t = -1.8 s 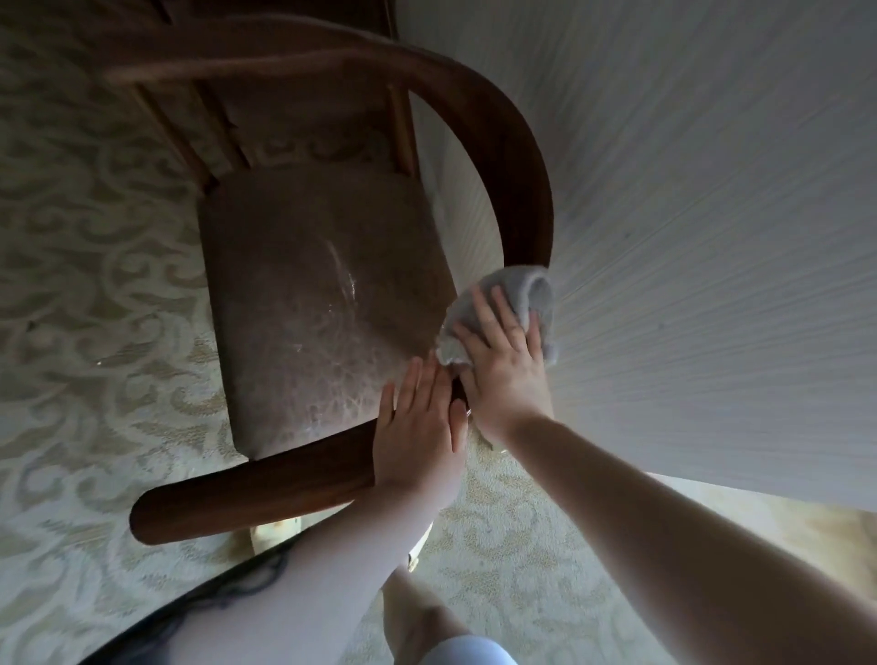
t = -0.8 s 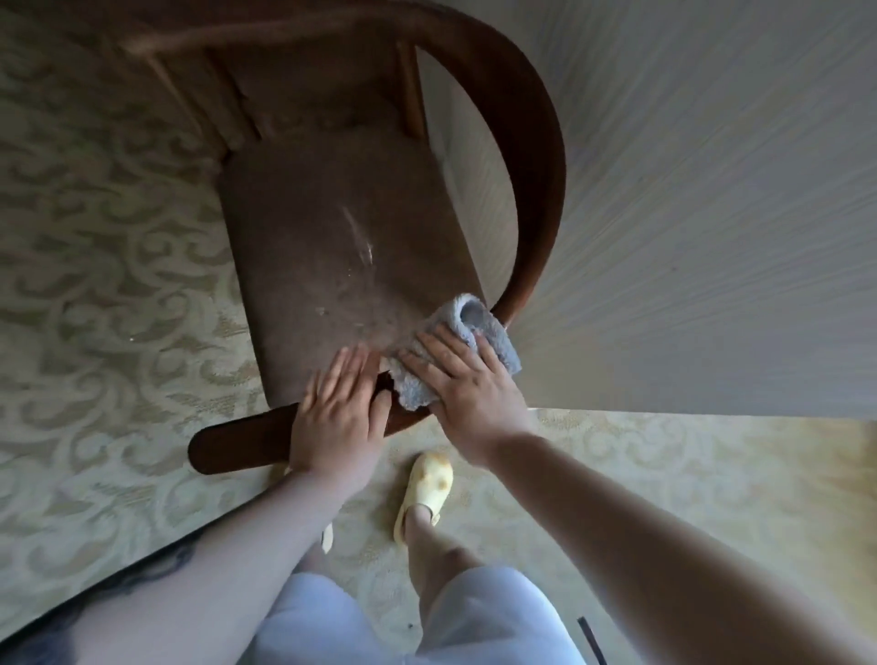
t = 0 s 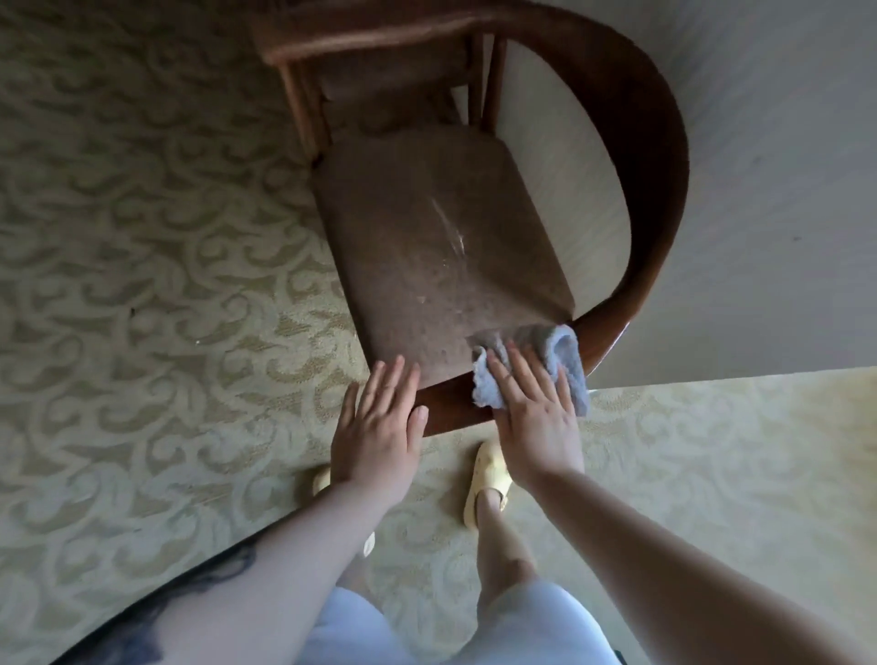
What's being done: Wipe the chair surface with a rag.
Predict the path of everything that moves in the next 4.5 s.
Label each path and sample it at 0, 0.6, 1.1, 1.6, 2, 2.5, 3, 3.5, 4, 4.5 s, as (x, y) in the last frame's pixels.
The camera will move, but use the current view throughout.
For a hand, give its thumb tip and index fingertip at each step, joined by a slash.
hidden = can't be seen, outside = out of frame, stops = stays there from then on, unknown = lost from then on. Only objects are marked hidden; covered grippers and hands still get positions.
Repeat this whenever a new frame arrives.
small gray cleaning rag: (529, 367) (483, 393) (464, 323) (337, 274) (327, 250) (346, 192) (359, 236) (382, 243) (389, 318) (415, 314)
left hand: (425, 400)/(415, 363) (410, 402)/(415, 364) (339, 275)/(365, 246) (237, 171)/(277, 157) (257, 159)/(294, 150) (316, 164)/(347, 157) (356, 180)/(377, 165) (361, 211)/(386, 187) (374, 256)/(404, 243) (379, 261)/(407, 247)
right hand: (497, 400)/(492, 351) (450, 410)/(455, 359) (434, 322)/(441, 280) (310, 272)/(339, 239) (309, 246)/(335, 225) (320, 193)/(350, 169) (327, 219)/(362, 219) (355, 246)/(388, 228) (368, 297)/(402, 304) (385, 303)/(422, 292)

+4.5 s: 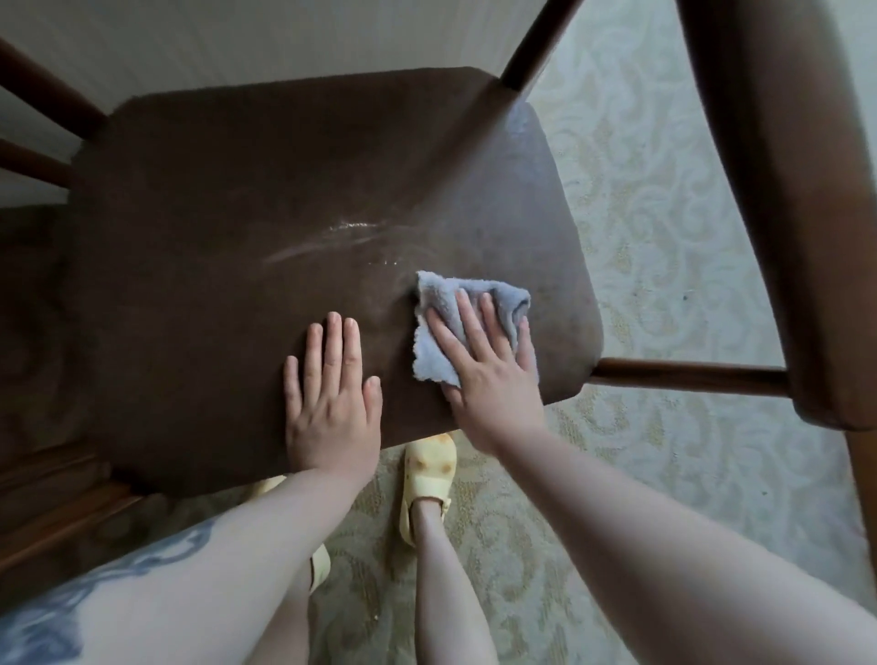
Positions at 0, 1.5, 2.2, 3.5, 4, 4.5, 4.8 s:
small gray cleaning rag: (471, 325) (431, 291) (458, 312) (301, 344) (247, 352) (202, 340) (154, 372)
left hand: (366, 376)/(341, 323) (378, 335)/(359, 279) (378, 330)/(364, 279) (225, 353)/(188, 299) (157, 393)/(77, 373) (111, 407)/(70, 420) (108, 413)/(80, 425)
right hand: (442, 373)/(435, 308) (416, 345)/(393, 291) (428, 368)/(424, 301) (300, 406)/(250, 357) (282, 388)/(211, 361) (225, 392)/(161, 356) (194, 414)/(119, 400)

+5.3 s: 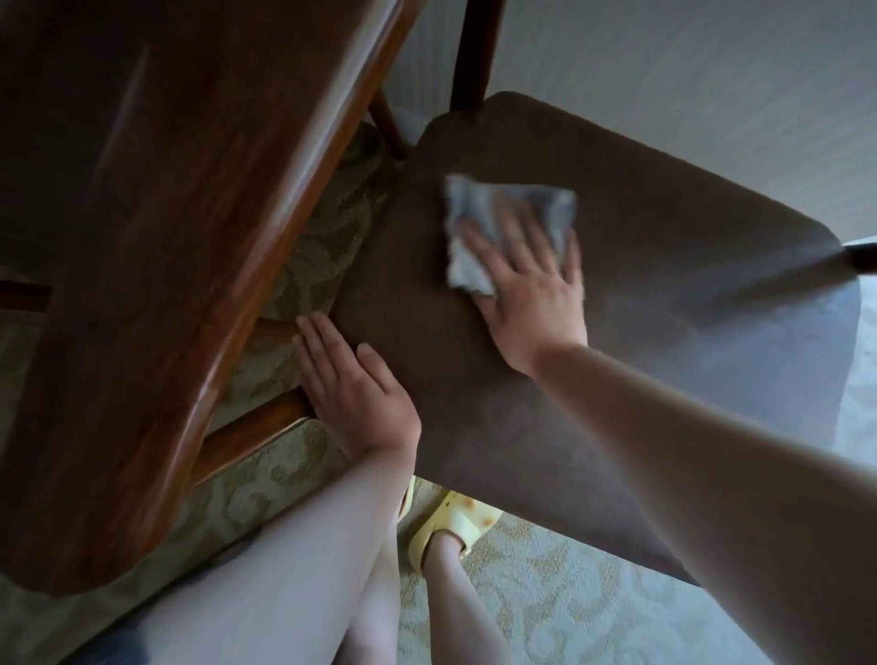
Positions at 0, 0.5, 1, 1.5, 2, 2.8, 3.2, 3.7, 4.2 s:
small gray cleaning rag: (507, 230) (505, 309) (522, 324) (639, 320) (789, 426) (761, 392) (775, 341) (834, 326) (792, 322)
left hand: (356, 347)/(315, 317) (397, 317)/(356, 275) (438, 327)/(416, 273) (517, 348)/(520, 292) (578, 362)/(581, 305) (591, 356)/(621, 309) (611, 336)/(626, 286) (630, 316)/(637, 256) (641, 292)/(662, 232)
right hand: (476, 284)/(472, 224) (449, 351)/(469, 285) (484, 370)/(485, 307) (598, 358)/(609, 301) (712, 430)/(760, 393) (694, 408)/(739, 361) (705, 359)/(742, 308) (771, 329)/(832, 292) (716, 333)/(775, 286)

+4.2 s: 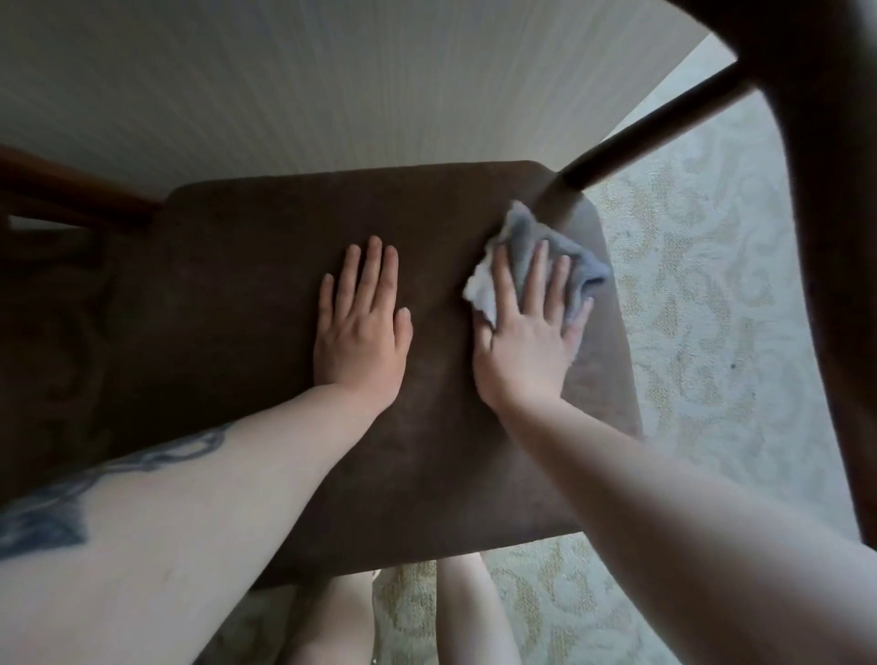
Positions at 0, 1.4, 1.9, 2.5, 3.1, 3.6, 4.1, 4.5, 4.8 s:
small gray cleaning rag: (534, 269) (296, 403) (201, 417) (108, 379) (207, 332) (175, 258) (283, 282) (331, 425) (427, 431)
left hand: (397, 308)/(384, 246) (220, 417)/(156, 372) (151, 471)/(95, 461) (122, 503)/(105, 493) (151, 381)/(106, 364) (185, 336)/(142, 311) (283, 368)/(236, 327) (289, 470)/(257, 417) (328, 466)/(309, 408)
right hand: (485, 308)/(506, 244) (307, 467)/(254, 425) (232, 465)/(164, 446) (134, 431)/(72, 400) (210, 399)/(163, 338) (180, 316)/(151, 272) (288, 332)/(255, 282) (316, 482)/(284, 432) (372, 474)/(385, 415)

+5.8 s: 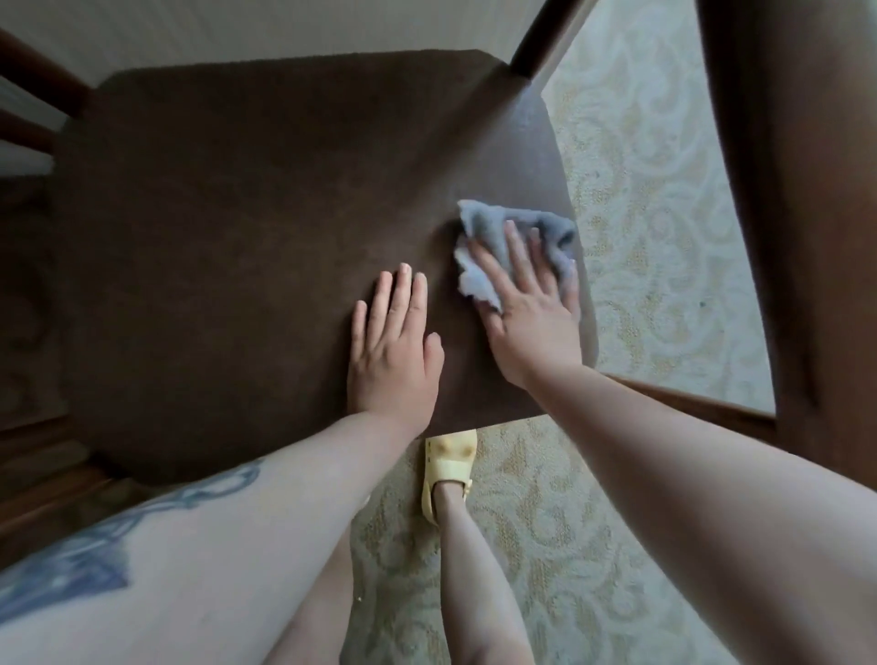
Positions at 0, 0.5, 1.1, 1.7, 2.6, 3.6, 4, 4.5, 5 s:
small gray cleaning rag: (517, 252) (550, 181) (388, 133) (515, 175) (330, 318) (60, 202) (213, 60) (281, 189) hidden
left hand: (428, 335)/(413, 276) (420, 273)/(394, 217) (380, 217)/(341, 167) (354, 277)/(328, 220) (168, 418)/(111, 388) (66, 387)/(35, 392) (69, 262)/(28, 251) (155, 279)/(123, 237) unknown
right hand: (483, 295)/(481, 242) (509, 213)/(528, 175) (367, 191)/(345, 140) (470, 210)/(485, 161) (309, 386)/(290, 337) (83, 274)/(29, 230) (189, 116)/(202, 67) (311, 216)/(274, 181) unknown

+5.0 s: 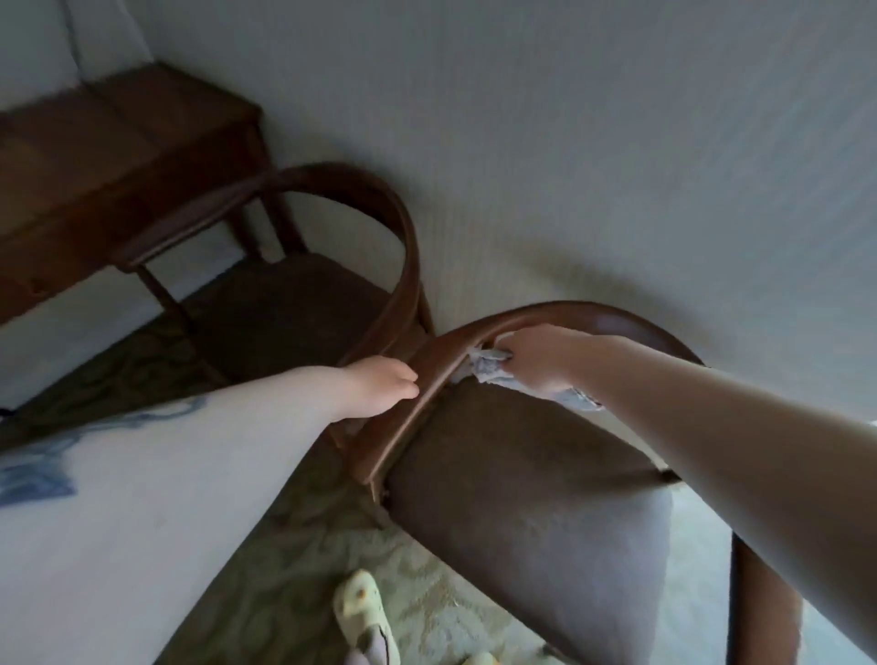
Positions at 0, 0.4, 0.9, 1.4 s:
small gray cleaning rag: (510, 374) (117, 288) outside outside
left hand: (416, 384)/(416, 375) outside outside unknown
right hand: (519, 366)/(502, 355) (90, 264)/(91, 271) outside outside

